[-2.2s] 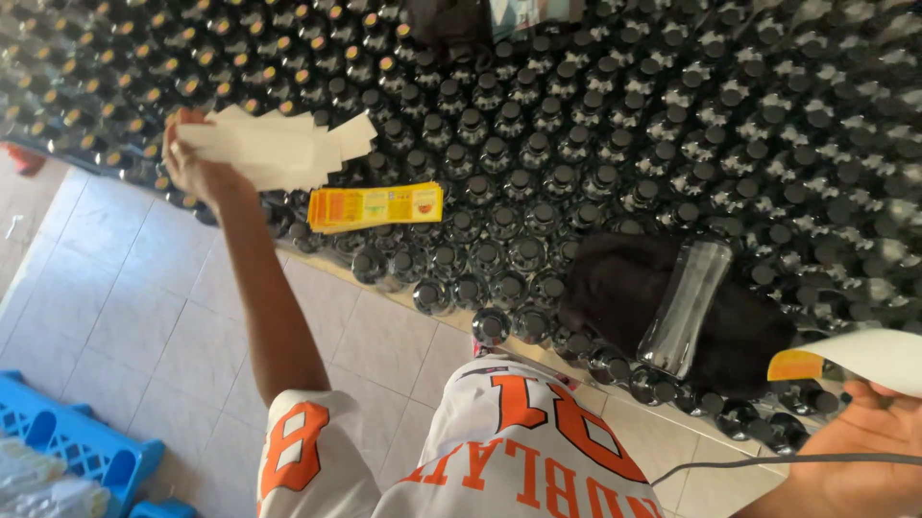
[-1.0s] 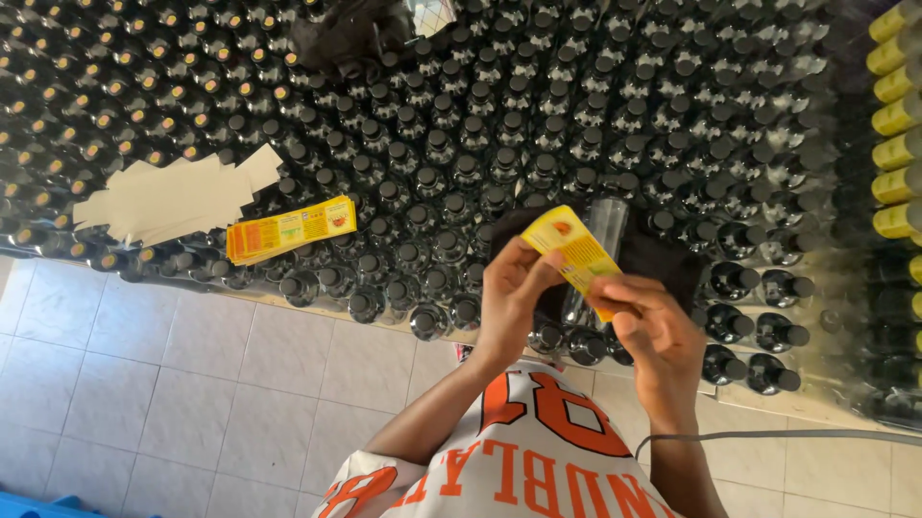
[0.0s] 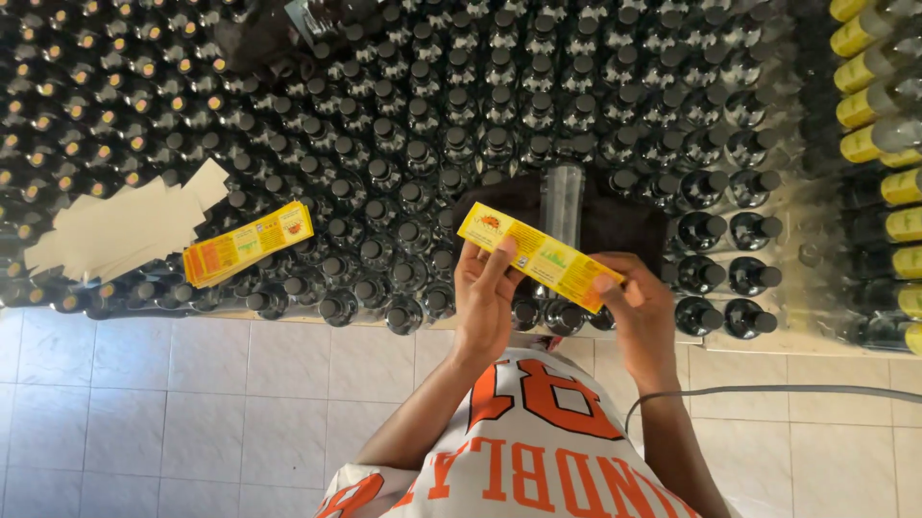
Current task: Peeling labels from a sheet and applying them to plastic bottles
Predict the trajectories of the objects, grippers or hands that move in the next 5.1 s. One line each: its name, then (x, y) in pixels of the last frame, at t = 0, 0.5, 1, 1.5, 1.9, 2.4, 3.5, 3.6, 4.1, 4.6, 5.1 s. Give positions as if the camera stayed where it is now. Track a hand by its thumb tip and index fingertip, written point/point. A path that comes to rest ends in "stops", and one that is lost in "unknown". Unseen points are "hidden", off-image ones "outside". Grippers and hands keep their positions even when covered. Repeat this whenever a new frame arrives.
yellow printed label: (540, 256) (576, 264) (589, 263) (595, 256) (588, 247) (576, 242) (584, 239) (584, 241) (577, 247) (575, 247) (568, 216)
left hand: (508, 245)/(502, 225) (532, 257)/(538, 238) (545, 258)/(541, 256) (557, 244)/(543, 253) (555, 238)/(548, 228) (542, 240)/(538, 221) (550, 238)/(544, 215) (548, 240)/(541, 214) (540, 243)/(536, 221) (543, 238)/(537, 224) (536, 214)/(528, 210)
right hand: (596, 279)/(587, 270) (600, 284)/(608, 259) (607, 267)/(619, 260) (603, 257)/(618, 253) (595, 248)/(611, 247) (581, 240)/(590, 231) (599, 235)/(604, 224) (596, 236)/(601, 225) (588, 247)/(590, 231) (581, 244)/(589, 235) (571, 210)/(583, 213)

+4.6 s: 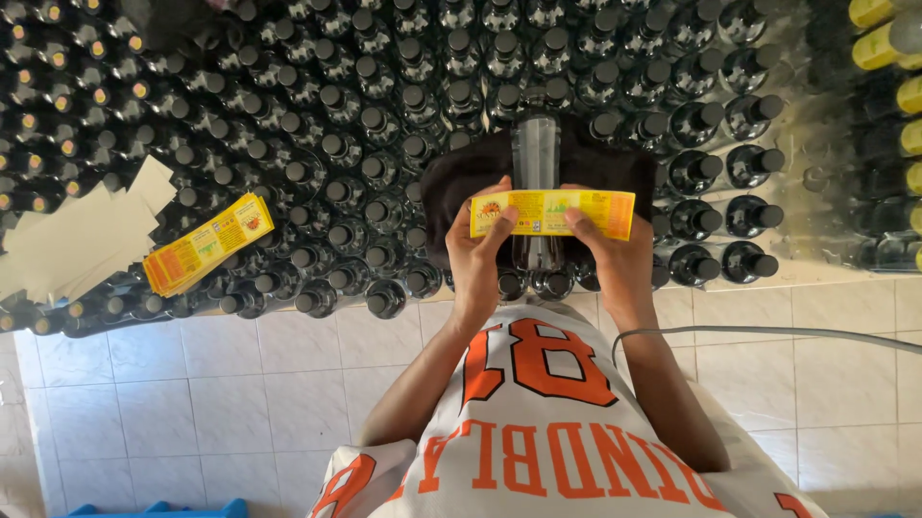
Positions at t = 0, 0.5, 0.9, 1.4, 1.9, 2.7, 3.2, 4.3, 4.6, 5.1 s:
clear plastic bottle with black cap: (536, 178) (536, 178) (536, 178) (536, 178) (536, 178) (533, 181) (542, 167) (625, 170) (592, 181) (572, 188)
yellow printed label: (552, 213) (543, 177) (541, 177) (541, 179) (540, 179) (541, 180) (555, 170) (614, 225) (588, 233) (569, 237)
left hand: (514, 208)/(509, 192) (507, 178)/(498, 174) (505, 178)/(497, 174) (504, 180)/(495, 178) (504, 179)/(494, 181) (510, 178)/(501, 186) (513, 167)/(504, 186) (566, 220)/(562, 199) (536, 210)/(543, 180) (530, 208)/(545, 165)
right hand: (557, 209)/(567, 197) (544, 171)/(559, 171) (547, 172)/(558, 174) (546, 175)/(557, 177) (547, 174)/(556, 176) (542, 174)/(558, 171) (554, 176)/(577, 157) (561, 265)/(612, 196) (549, 273)/(617, 194) (535, 277)/(601, 186)

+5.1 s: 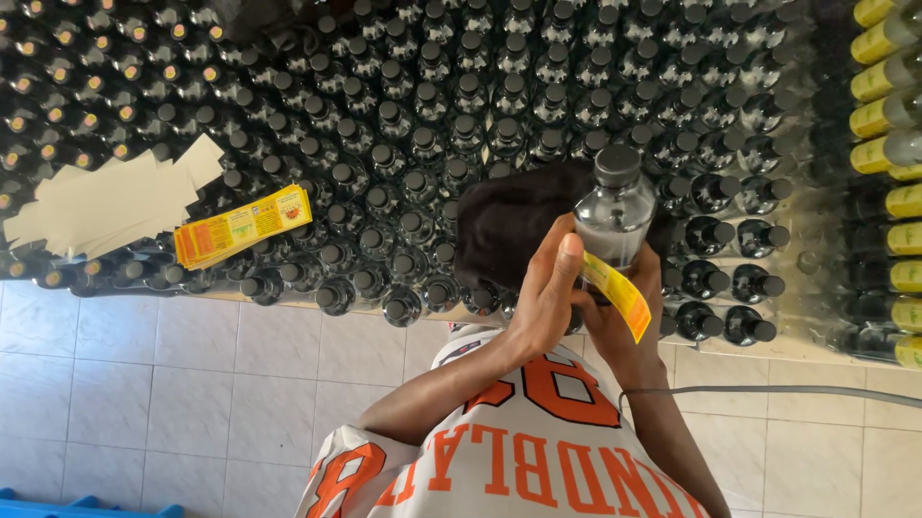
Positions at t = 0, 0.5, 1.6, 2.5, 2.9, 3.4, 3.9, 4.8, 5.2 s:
clear plastic bottle with black cap: (609, 233) (597, 232) (586, 250) (589, 257) (601, 253) (593, 256) (595, 254) (578, 255) (596, 253)
yellow printed label: (602, 276) (603, 280) (602, 265) (599, 276) (606, 276) (599, 274) (595, 266) (585, 260) (597, 257)
left hand: (581, 243)/(592, 209) (564, 234)/(594, 210) (620, 296)/(556, 167) (630, 293)/(599, 229) (641, 303)/(618, 247) (636, 261)/(616, 235) (635, 281)/(610, 227) (588, 238)/(601, 218) (646, 284)/(616, 218)
right hand: (562, 309)/(632, 237) (546, 299)/(617, 248) (568, 329)/(571, 288) (563, 323)/(641, 238) (561, 328)/(667, 241) (567, 332)/(657, 256) (564, 323)/(671, 259) (575, 306)/(669, 268) (593, 302)/(696, 279)

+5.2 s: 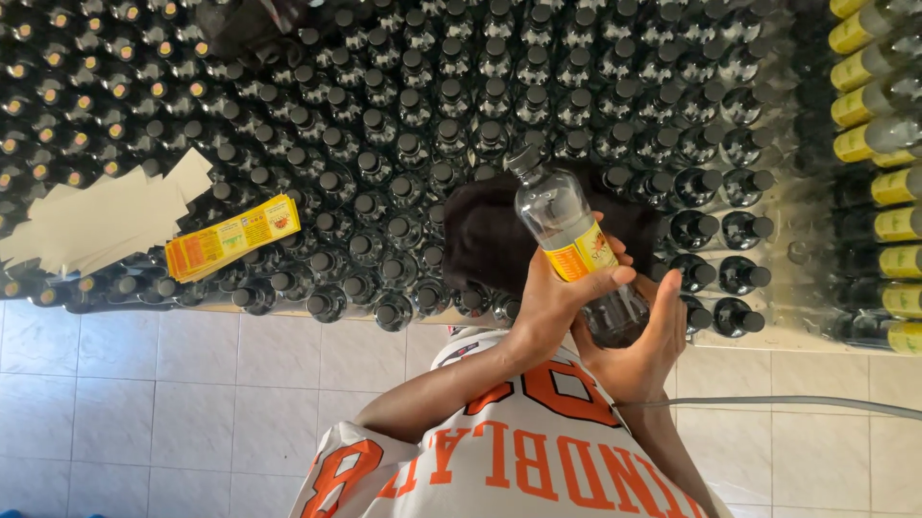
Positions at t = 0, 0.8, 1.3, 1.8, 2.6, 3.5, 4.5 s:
clear plastic bottle with black cap: (576, 250) (592, 250) (685, 304) (830, 335) (869, 179) (855, 179) (855, 179)
yellow printed label: (579, 255) (595, 256) (648, 306) (812, 324) (855, 183) (846, 182) (846, 182)
left hand: (630, 280)/(599, 216) (656, 308)/(619, 246) (639, 332)/(671, 249) (707, 336)/(707, 258) (621, 242)/(585, 250) (565, 223)/(513, 183) (484, 217)/(444, 171)
right hand: (580, 300)/(677, 272) (595, 304)/(707, 273) (779, 350)/(835, 271) outside (906, 156)/outside (698, 217)/(722, 170) (563, 212)/(582, 200)

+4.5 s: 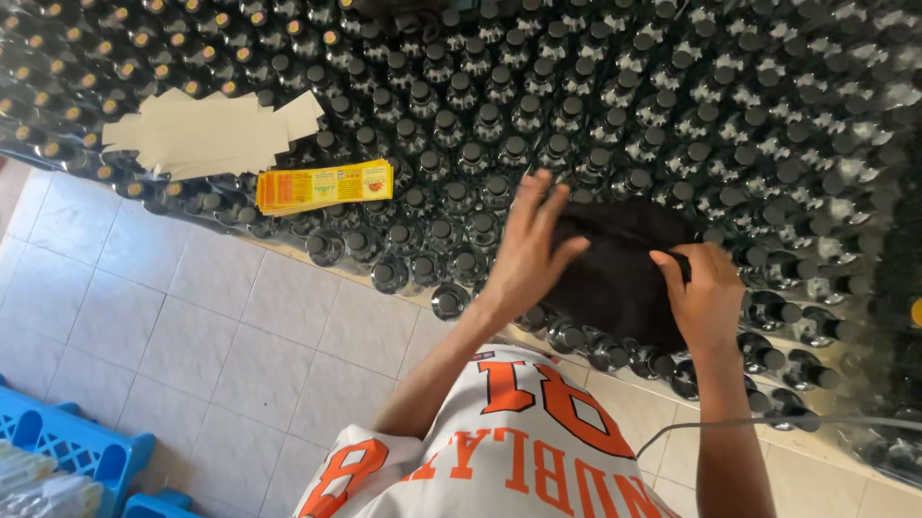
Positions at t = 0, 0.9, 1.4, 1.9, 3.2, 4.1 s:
yellow printed label with white backing: (326, 184) (326, 184) (326, 187) (587, 247) (661, 336) (654, 335)
left hand: (586, 240)/(563, 185) (380, 197)/(380, 184) (363, 200)/(368, 185) (529, 247)/(525, 235) (657, 316)/(649, 292) (664, 346)/(682, 310)
right hand: (652, 257)/(674, 251) (673, 261)/(679, 236) (681, 278)/(687, 255) (643, 294)/(655, 263) (658, 313)/(663, 308) (670, 336)/(667, 339)

